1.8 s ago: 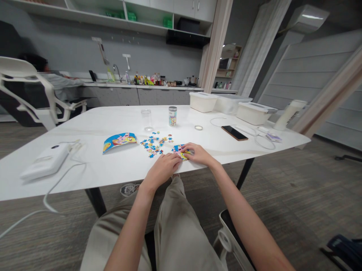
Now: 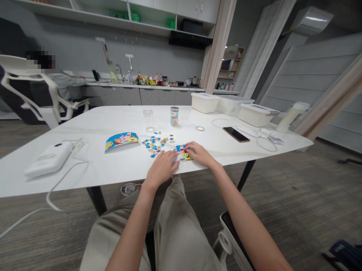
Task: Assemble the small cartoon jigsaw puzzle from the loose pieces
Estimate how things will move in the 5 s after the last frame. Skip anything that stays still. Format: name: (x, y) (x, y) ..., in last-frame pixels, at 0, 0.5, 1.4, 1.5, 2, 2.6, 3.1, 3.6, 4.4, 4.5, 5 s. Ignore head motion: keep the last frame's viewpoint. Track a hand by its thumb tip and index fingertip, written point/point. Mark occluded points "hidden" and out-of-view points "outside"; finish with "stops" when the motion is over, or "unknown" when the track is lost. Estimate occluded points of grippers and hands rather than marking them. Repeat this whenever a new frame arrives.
left hand: (178, 162)/(179, 155) (178, 162)/(179, 156) (178, 162)/(179, 156) (178, 162)/(179, 155) (178, 162)/(179, 156) (159, 153)/(155, 151) (161, 155)/(159, 154) (148, 151)/(147, 149) (152, 150)/(150, 151) stops

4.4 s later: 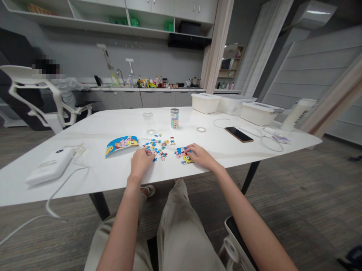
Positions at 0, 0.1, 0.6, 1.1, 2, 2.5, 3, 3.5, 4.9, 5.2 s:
pink and blue jigsaw piece: (149, 152) (150, 152) (151, 153) (171, 155) (180, 154) (181, 152) hidden hidden hidden hidden
left hand: (153, 154)/(151, 155) (154, 154)/(152, 155) (154, 153)/(153, 154) (174, 157)/(175, 158) (182, 155)/(184, 157) (181, 154)/(183, 154) (182, 166)/(184, 163) (183, 167)/(185, 162) (183, 168)/(185, 158) (182, 166)/(182, 159)

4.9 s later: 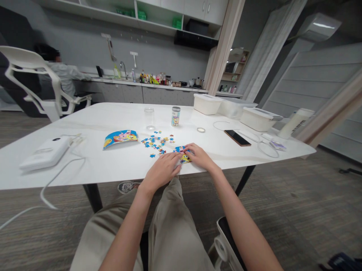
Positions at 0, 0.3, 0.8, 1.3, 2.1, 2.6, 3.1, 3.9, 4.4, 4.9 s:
right hand: (186, 152)/(182, 153) (187, 152)/(183, 151) (187, 152)/(183, 151) (186, 152)/(183, 151) (187, 152)/(183, 151) (187, 150)/(185, 147) (200, 149)/(192, 143) (202, 145)/(211, 152) stops

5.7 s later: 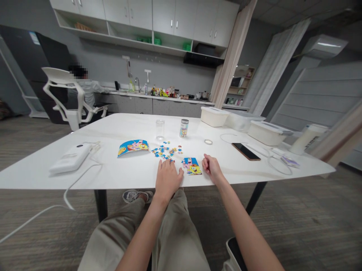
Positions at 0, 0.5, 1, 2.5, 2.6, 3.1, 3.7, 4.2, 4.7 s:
left hand: (180, 168)/(175, 164) (181, 169)/(177, 163) (181, 169)/(175, 162) (179, 168)/(169, 160) stops
right hand: (203, 154)/(207, 166) (202, 155)/(206, 167) (203, 155)/(206, 168) (202, 155)/(205, 168) (202, 155)/(205, 168) (202, 155)/(205, 168) (202, 155)/(205, 169) (202, 155)/(205, 169) (173, 153)/(172, 150)

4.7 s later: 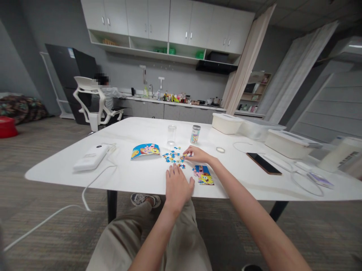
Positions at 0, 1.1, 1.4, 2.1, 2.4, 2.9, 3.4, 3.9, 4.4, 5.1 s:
left hand: (191, 177)/(179, 166) (179, 150)/(179, 146) (168, 154)/(171, 151) (169, 155)/(171, 154) (170, 157)/(172, 154) (170, 157)/(173, 154) (170, 156)/(172, 154) (172, 157)/(174, 155) (172, 157)/(173, 155) (165, 155)/(165, 153)

